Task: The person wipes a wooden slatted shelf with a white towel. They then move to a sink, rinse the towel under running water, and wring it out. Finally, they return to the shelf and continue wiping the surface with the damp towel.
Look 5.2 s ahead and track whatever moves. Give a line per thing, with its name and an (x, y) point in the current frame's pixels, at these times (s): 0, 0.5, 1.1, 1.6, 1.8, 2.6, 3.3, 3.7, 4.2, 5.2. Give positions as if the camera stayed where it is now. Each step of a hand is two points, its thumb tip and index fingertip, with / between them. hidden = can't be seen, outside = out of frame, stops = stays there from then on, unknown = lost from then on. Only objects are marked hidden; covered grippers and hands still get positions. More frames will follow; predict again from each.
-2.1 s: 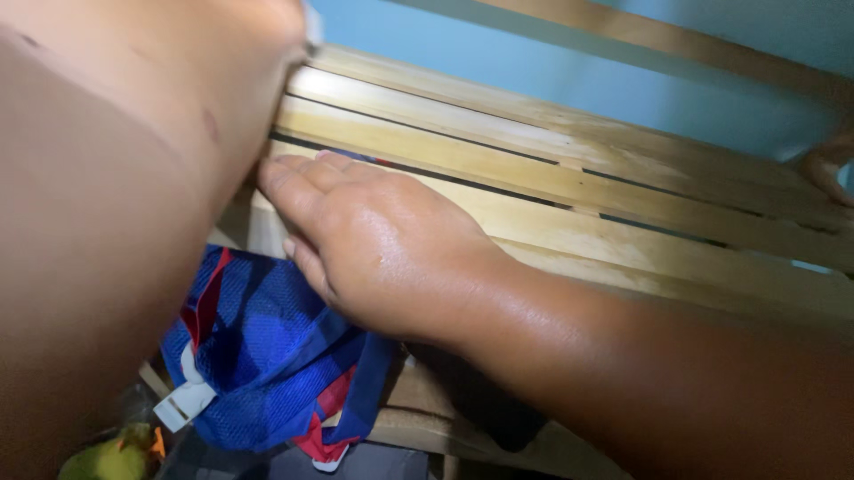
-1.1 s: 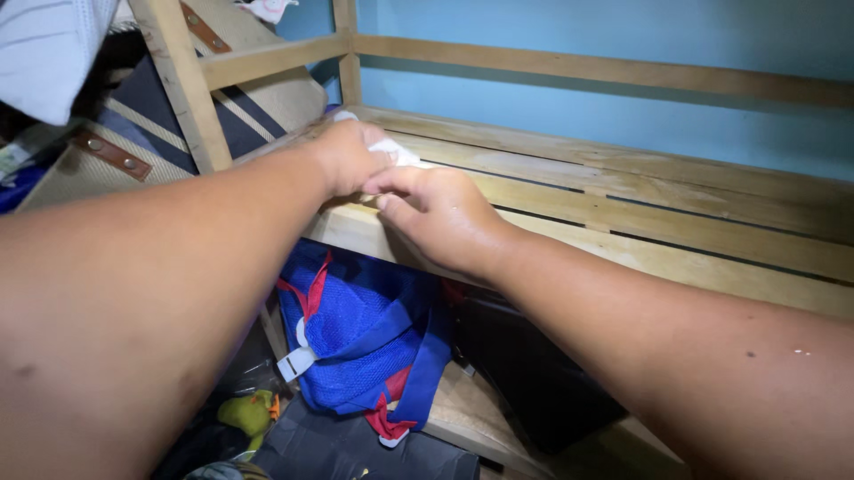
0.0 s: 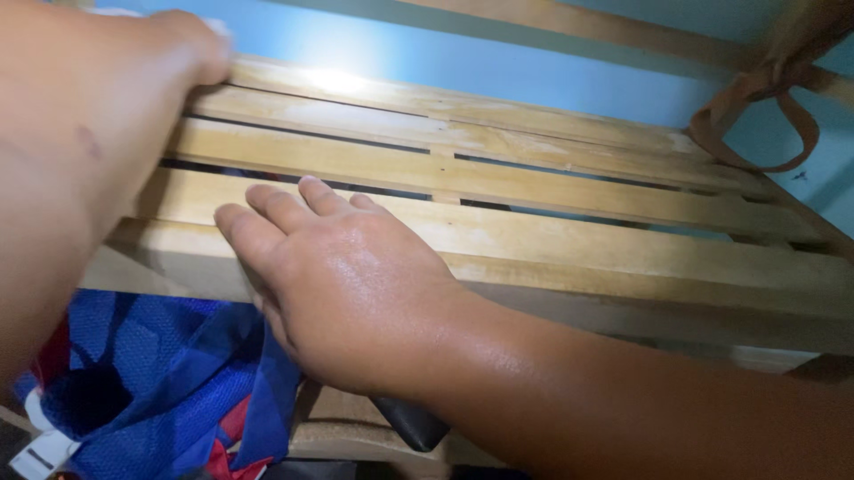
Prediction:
white towel: (216, 29) (328, 73) (449, 102) (153, 70) (267, 88) (436, 197) (22, 134) (225, 179) (620, 135) (494, 200)
left hand: (276, 92)/(253, 43) (404, 131)/(398, 99) (472, 158)/(491, 137) (170, 127)/(166, 121) (322, 150)/(323, 135) (371, 152)/(382, 135) outside (21, 118)/outside (329, 147)/(280, 106) (318, 162)/(289, 120)
right hand: (258, 277)/(228, 206) (271, 309)/(238, 240) (243, 300)/(237, 263) (313, 301)/(253, 211) (383, 206)/(380, 94) (438, 220)/(460, 202) (2, 179)/(26, 140) (265, 227)/(256, 179) (665, 123)/(608, 111) (545, 227)/(516, 199)

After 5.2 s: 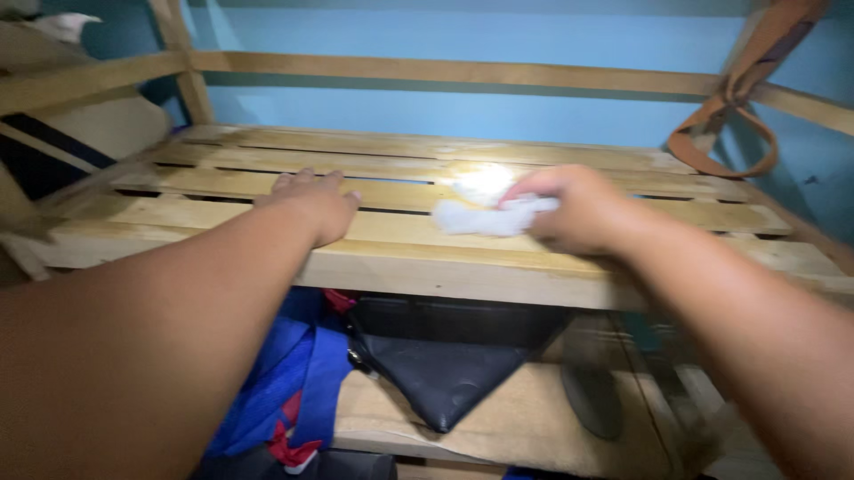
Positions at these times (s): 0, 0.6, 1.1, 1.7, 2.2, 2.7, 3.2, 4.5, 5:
white towel: (491, 213) (529, 213) (799, 124) (737, 117) (745, 123) (723, 122) (768, 134) (710, 242) (585, 254)
left hand: (356, 195)/(337, 168) (351, 195)/(330, 170) (364, 193)/(336, 178) (516, 226)/(481, 183) (513, 226)/(476, 185) (520, 229)/(481, 187) (514, 230)/(478, 186) (505, 210)/(492, 207) (390, 219)/(377, 228)
right hand: (534, 232)/(510, 212) (565, 234)/(531, 212) (801, 164)/(815, 118) (731, 139)/(738, 98) (745, 152)/(770, 108) (745, 110)/(737, 108) (777, 153)/(767, 103) (712, 261)/(719, 234) (608, 275)/(595, 231)

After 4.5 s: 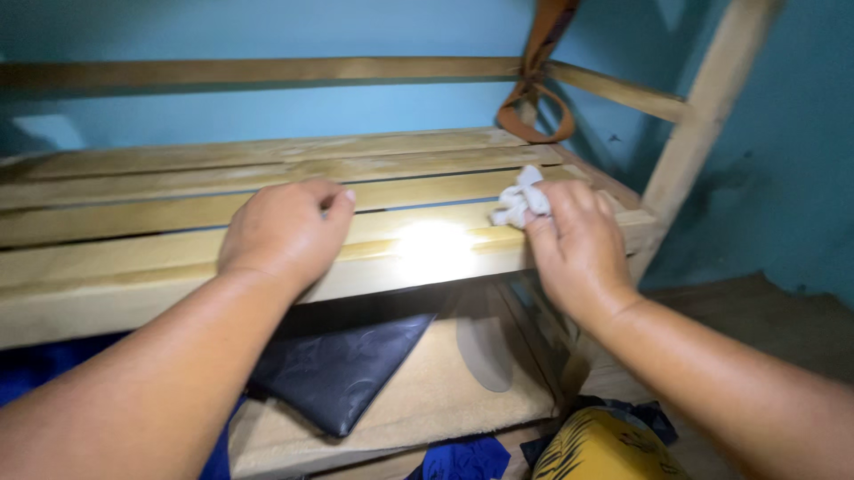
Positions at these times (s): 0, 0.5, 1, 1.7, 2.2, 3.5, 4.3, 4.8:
white towel: (522, 200) (423, 229) (168, 271) (96, 280) (33, 289) (340, 183) (331, 136) (285, 169)
left hand: (345, 200)/(339, 199) (218, 228)/(208, 241) (171, 243)/(163, 241) (8, 232)/outside outside (108, 185)/(80, 181) (153, 228)/(106, 199) (161, 228)/(107, 199)
right hand: (525, 216)/(527, 192) (444, 245)/(427, 207) (189, 292)/(158, 244) (143, 299)/(72, 248) (108, 303)/(33, 263) (348, 185)/(327, 152) (356, 138)/(332, 123) (297, 184)/(285, 168)

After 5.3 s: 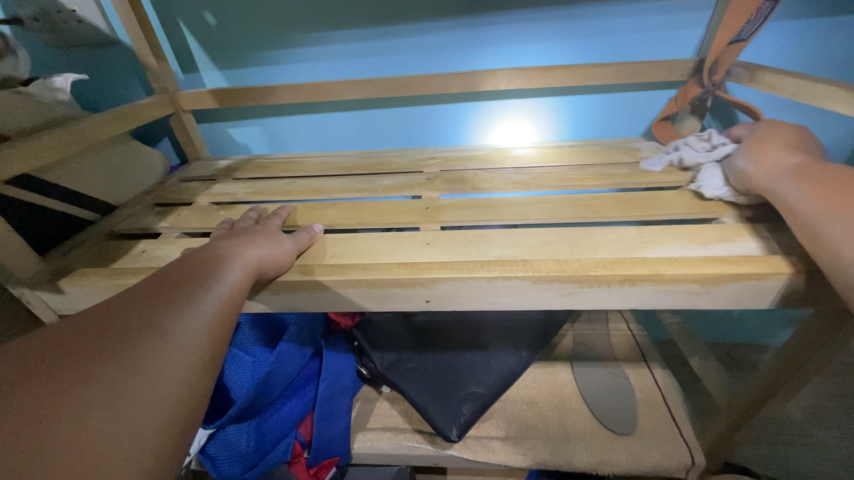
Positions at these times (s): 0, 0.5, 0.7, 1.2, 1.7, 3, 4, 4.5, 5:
white towel: (701, 163) (483, 214) (675, 198) (566, 180) (586, 59) (454, 98) (321, 106) (213, 110) (169, 110)
left hand: (317, 229)/(281, 206) (399, 227)/(350, 200) (396, 226)/(348, 199) (391, 226)/(345, 199) (391, 227)/(344, 198) (389, 228)/(344, 203) (368, 220)/(316, 192) (362, 229)/(325, 191) (360, 224)/(328, 188)
right hand: (717, 165)/(724, 139) (511, 236)/(488, 205) (675, 187)/(661, 161) (546, 210)/(561, 173) (537, 76)/(539, 64) (463, 97)/(444, 74) (326, 95)/(304, 80) (221, 104)/(200, 91) (172, 106)/(128, 76)

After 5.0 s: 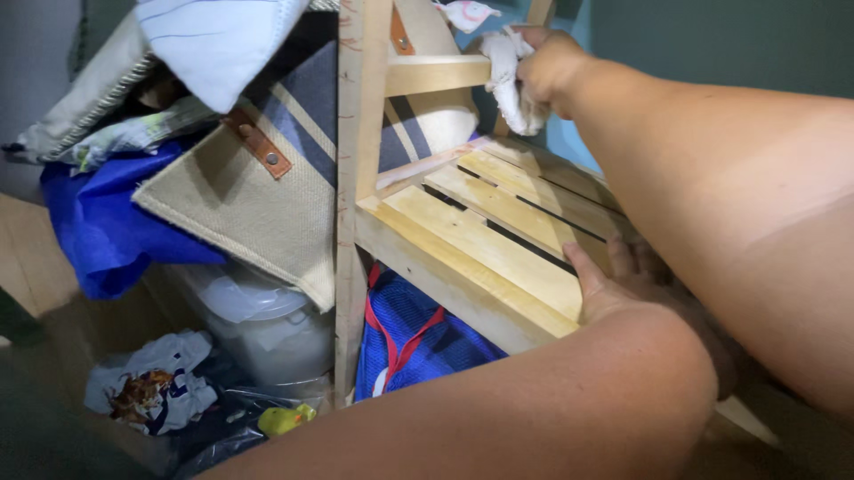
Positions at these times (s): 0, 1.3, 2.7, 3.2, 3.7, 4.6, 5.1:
white towel: (510, 77) (359, 58) (679, 254) (767, 312) outside (731, 247) outside
right hand: (517, 74)/(498, 30) (400, 17)/outside (685, 295)/(662, 247) outside/(794, 317) outside (717, 276)/(699, 260) outside

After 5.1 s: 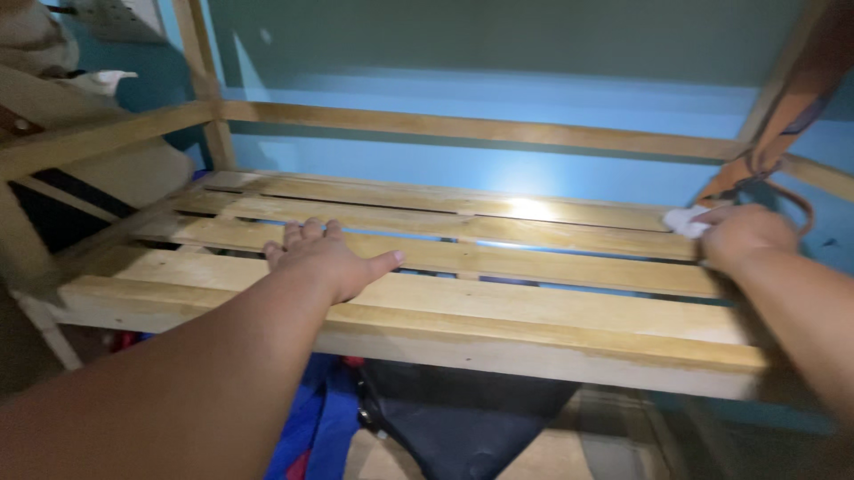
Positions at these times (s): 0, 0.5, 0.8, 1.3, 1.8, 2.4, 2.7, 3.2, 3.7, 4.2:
white towel: (687, 221) (529, 244) (729, 257) (594, 280) (537, 274) (626, 278) (564, 231) (488, 225) (603, 237) (574, 267)
right hand: (682, 232)/(687, 217) (555, 267)/(536, 254) (728, 281)/(726, 263) (619, 308)/(593, 285) (557, 304)/(549, 279) (643, 306)/(638, 281) (580, 237)/(575, 204) (499, 237)/(491, 230) (661, 260)/(628, 245) (583, 210)/(573, 205)

